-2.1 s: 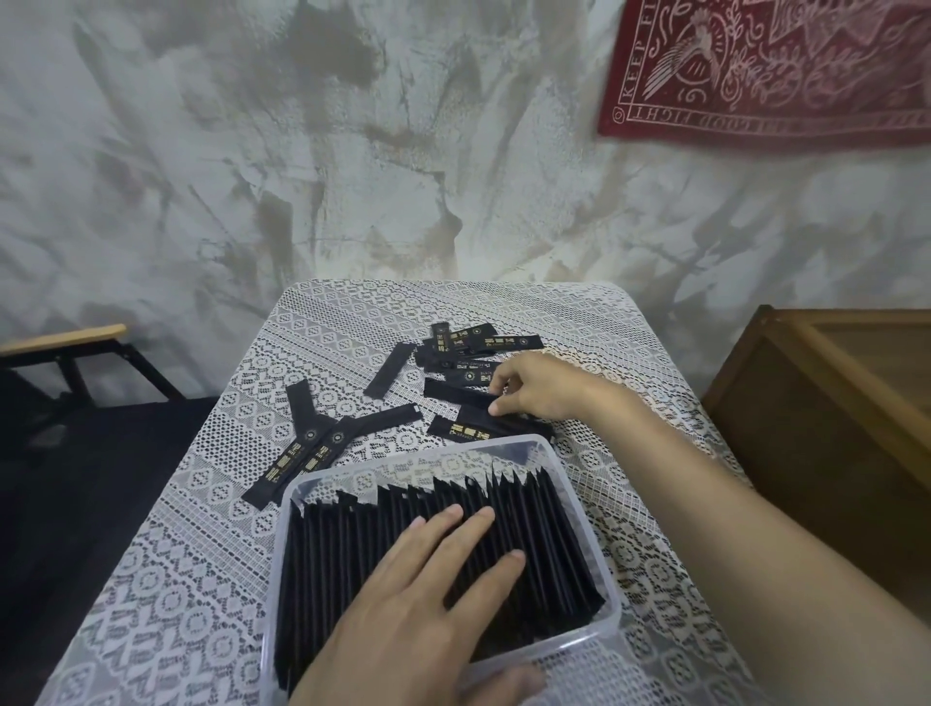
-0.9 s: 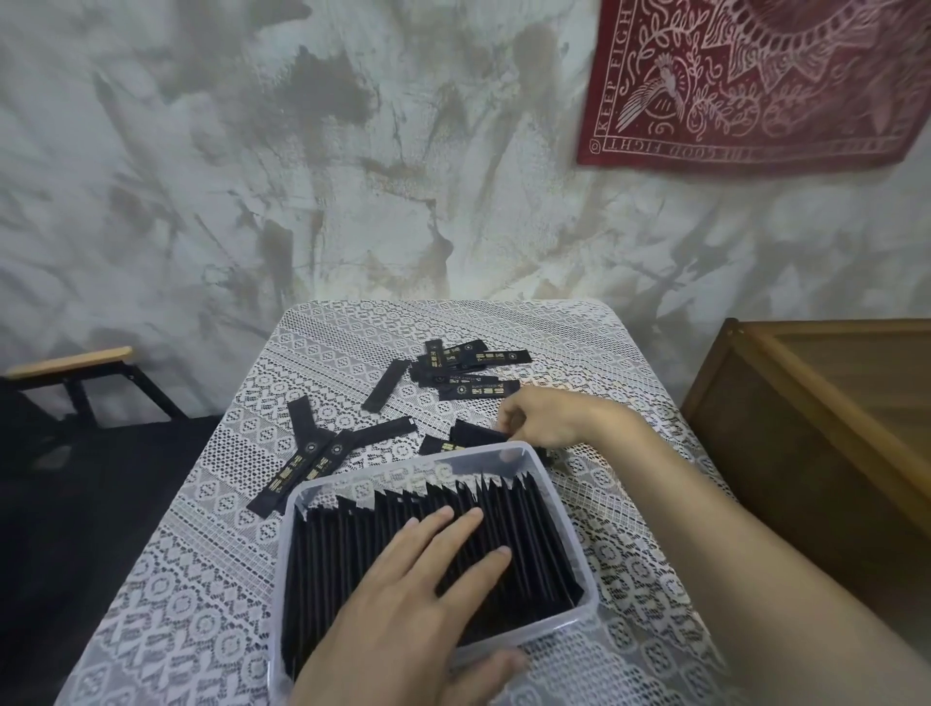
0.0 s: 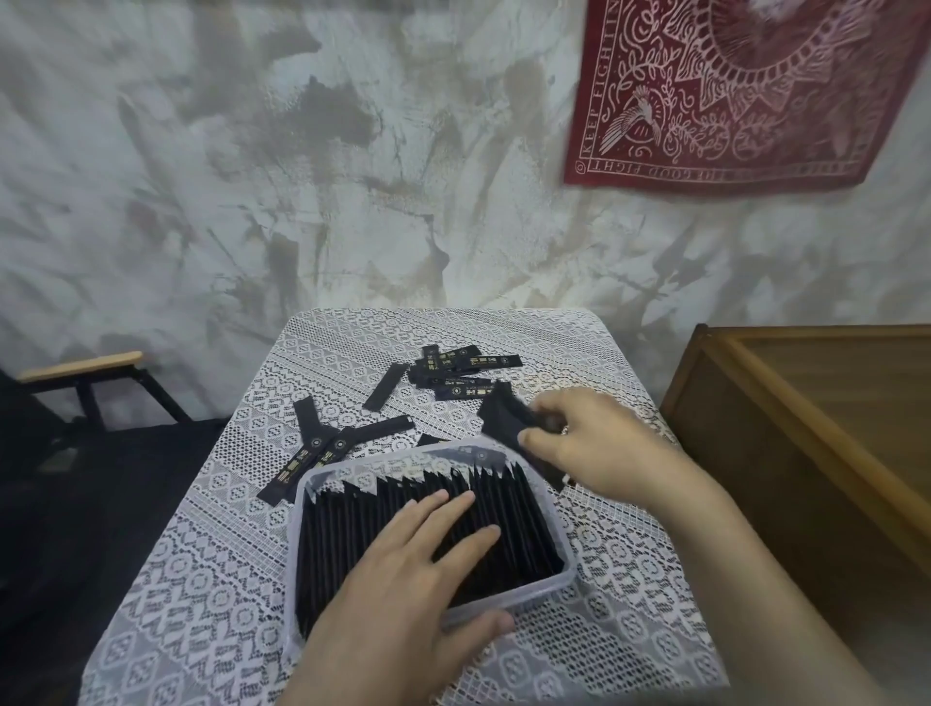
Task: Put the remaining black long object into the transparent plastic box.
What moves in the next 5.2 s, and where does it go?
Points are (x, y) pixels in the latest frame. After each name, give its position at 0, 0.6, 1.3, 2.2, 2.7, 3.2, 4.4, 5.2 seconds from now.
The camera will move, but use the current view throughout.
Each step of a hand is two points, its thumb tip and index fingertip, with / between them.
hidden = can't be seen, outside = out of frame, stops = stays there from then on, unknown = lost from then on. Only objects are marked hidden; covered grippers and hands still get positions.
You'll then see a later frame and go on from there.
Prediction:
bunch of black stick sachets: (518, 428) (507, 483) (500, 498) (498, 506) (499, 514) (499, 529) (523, 528) hidden
left hand: (512, 622)/(490, 544) (508, 621)/(485, 540) (509, 616)/(488, 535) (494, 582)/(490, 531) (503, 595)/(495, 505) (505, 600)/(488, 502) (497, 576)/(512, 494) (490, 580)/(494, 522)
right hand: (517, 435)/(525, 440) (505, 478)/(514, 466) (494, 498)/(511, 487) (492, 505)/(507, 497) (486, 517)/(507, 508) (487, 526)/(507, 521) (523, 486)/(518, 494) (540, 427)/(545, 412)

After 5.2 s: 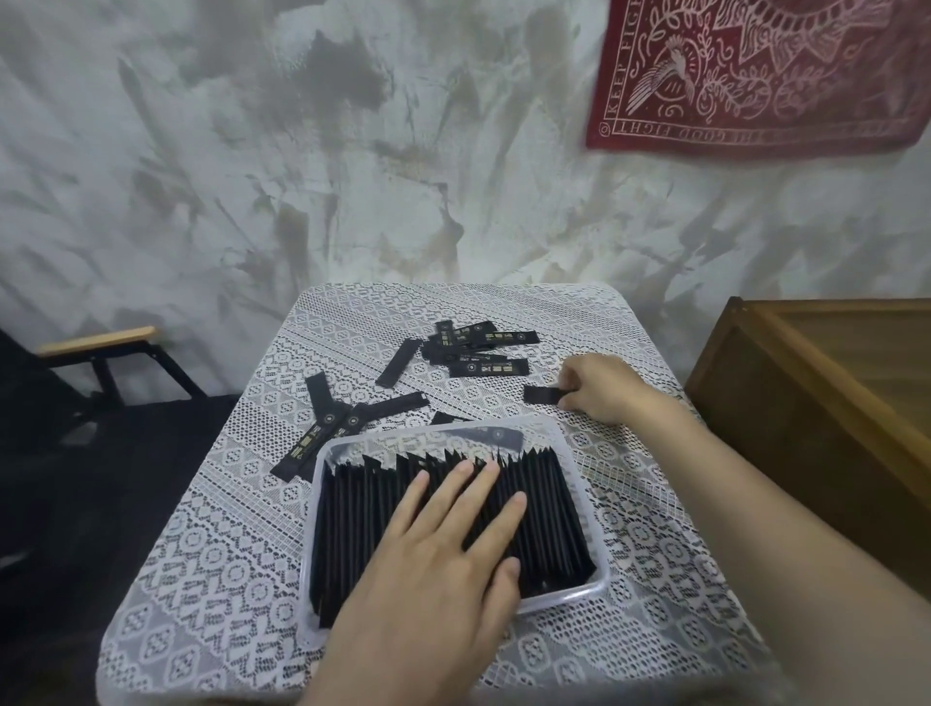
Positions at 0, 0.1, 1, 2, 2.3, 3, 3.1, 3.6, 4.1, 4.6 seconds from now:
bunch of black stick sachets: (557, 396) (558, 397) (483, 372) (528, 406) (526, 409) (535, 491) (535, 493) (531, 502) (524, 501) (523, 498)
left hand: (509, 562)/(513, 502) (509, 562)/(512, 506) (507, 569)/(513, 507) (508, 551)/(511, 498) (507, 548)/(510, 499) (521, 561)/(510, 473) (521, 565)/(510, 475) (524, 562)/(515, 474) (522, 551)/(512, 474) (514, 533)/(510, 451)
right hand: (559, 405)/(564, 390) (557, 410)/(562, 389) (486, 387)/(491, 372) (530, 429)/(534, 410) (529, 420)/(535, 408) (513, 479)/(552, 469) (505, 482)/(551, 473) (505, 490)/(550, 492) (504, 492)/(538, 476) (506, 488)/(536, 489)

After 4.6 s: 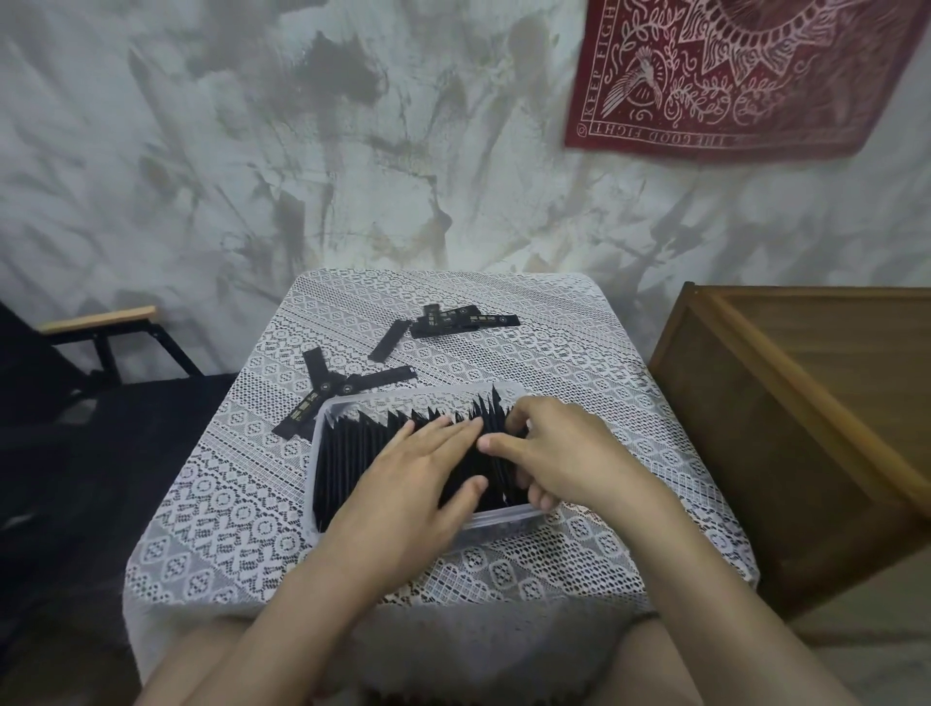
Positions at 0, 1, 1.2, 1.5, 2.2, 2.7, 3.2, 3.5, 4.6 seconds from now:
bunch of black stick sachets: (495, 443) (495, 441) (495, 438) (490, 438) (362, 450) (346, 459) (342, 460) (342, 461) (358, 453)
left hand: (486, 469)/(485, 403) (481, 461)/(482, 407) (466, 463)/(465, 417) (378, 479)/(370, 430) (335, 481)/(339, 435) (330, 472)/(329, 424) (315, 469)/(318, 427) (314, 468)/(322, 430) (373, 493)/(372, 441)
right hand: (480, 435)/(507, 438) (484, 440)/(510, 444) (486, 434)/(512, 428) (485, 432)/(513, 431) (350, 447)/(375, 452) (345, 450)/(354, 449) (339, 451)/(354, 468) (327, 448)/(362, 472) (380, 430)/(393, 446)

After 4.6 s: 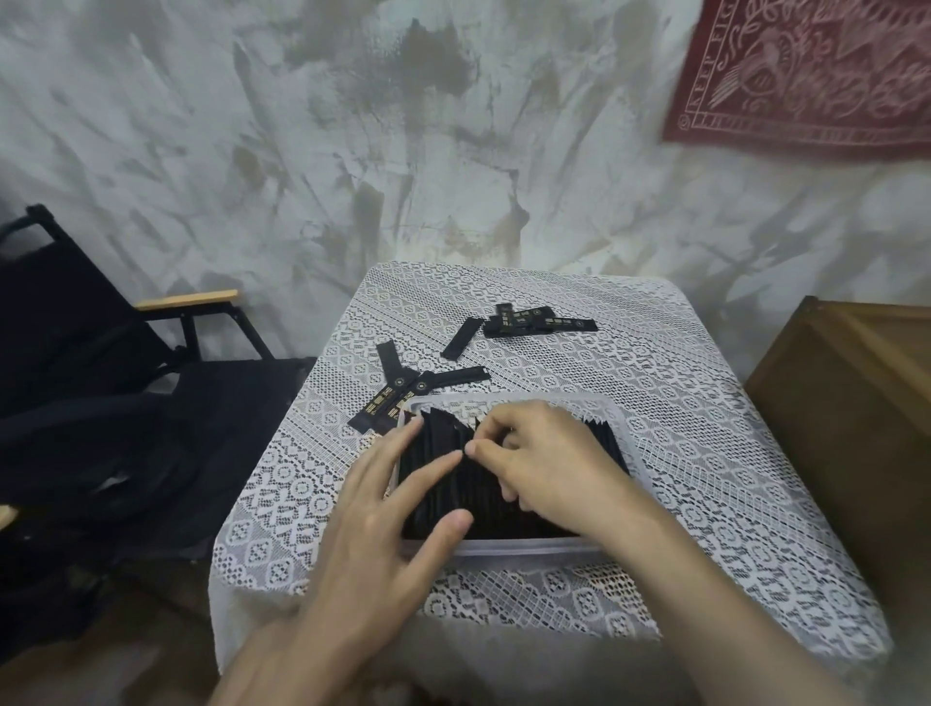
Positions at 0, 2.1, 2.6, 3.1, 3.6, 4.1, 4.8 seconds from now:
bunch of black sachets with gold print: (524, 322) (514, 334) (510, 315) (546, 336) (551, 309) (482, 429) (490, 454)
right hand: (468, 437)/(480, 455) (508, 344)/(512, 327) (511, 325)/(509, 320) (545, 340)/(541, 330) (540, 316)/(546, 313) (460, 439)/(481, 426) (478, 451)/(484, 440)

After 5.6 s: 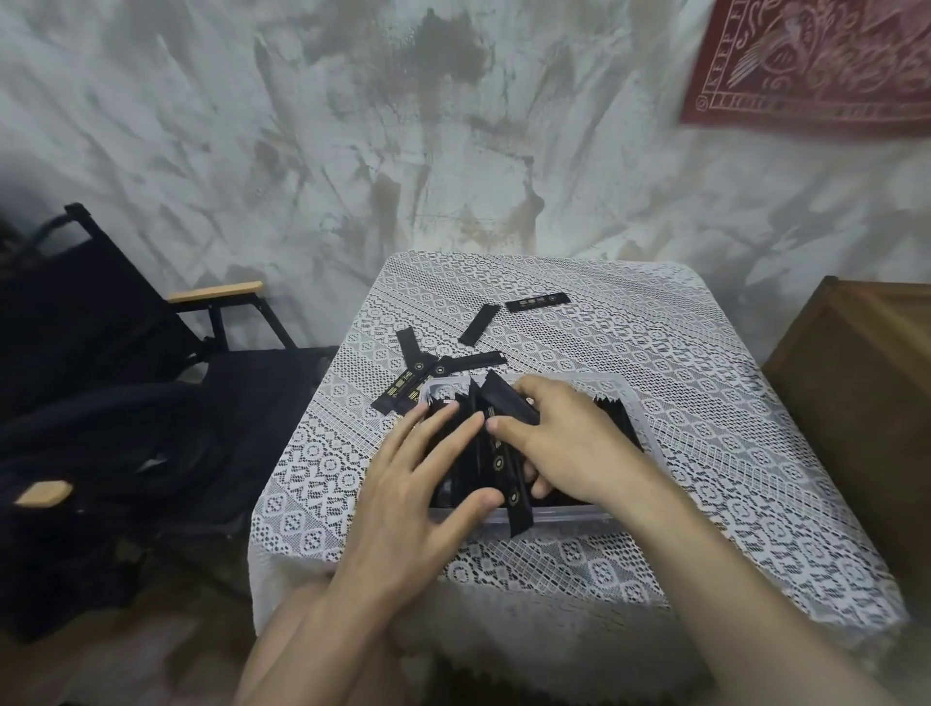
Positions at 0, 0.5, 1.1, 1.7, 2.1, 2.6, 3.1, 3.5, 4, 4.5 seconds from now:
bunch of black sachets with gold print: (509, 425) (507, 409) (507, 400) (516, 416) (526, 415) (519, 446) (514, 449) (511, 450) hidden hidden
left hand: (495, 478)/(476, 406) (497, 473)/(481, 411) (497, 469)/(482, 407) (506, 477)/(490, 422) (510, 479)/(491, 423) (511, 480)/(493, 422) (505, 481)/(491, 433) (500, 472)/(491, 429) (491, 461)/(493, 422) (479, 454)/(486, 416)
right hand: (488, 412)/(492, 410) (491, 406)/(490, 407) (494, 402)/(493, 389) (500, 429)/(503, 438) (537, 405)/(541, 433) (509, 413)/(524, 426) (497, 399)/(516, 434) (495, 420)/(509, 433) stops

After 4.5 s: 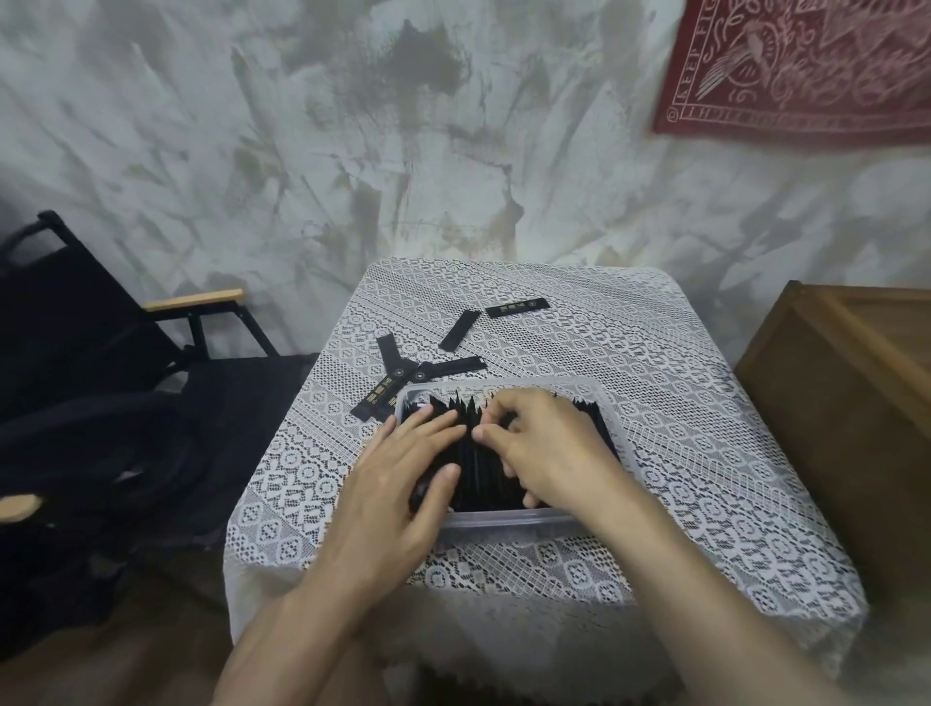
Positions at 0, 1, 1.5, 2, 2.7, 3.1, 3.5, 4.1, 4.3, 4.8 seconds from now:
bunch of black sachets with gold print: (516, 307) (516, 307) (516, 307) (512, 304) (454, 338) (466, 337) (400, 380) (419, 365) (427, 373) (417, 392)
left hand: (453, 459)/(461, 420) (474, 467)/(481, 443) (470, 464)/(484, 454) (465, 460)/(486, 445) (466, 457)/(488, 452) (465, 459)/(485, 452) (466, 459)/(484, 449) (465, 470)/(485, 450) stops
right hand: (475, 421)/(488, 436) (479, 417)/(480, 428) (507, 313)/(507, 314) (517, 311)/(514, 301) (459, 336)/(453, 330) (472, 335)/(472, 332) (408, 379)/(400, 377) (432, 364)/(430, 355) (440, 372)/(433, 367) (435, 403)/(424, 390)

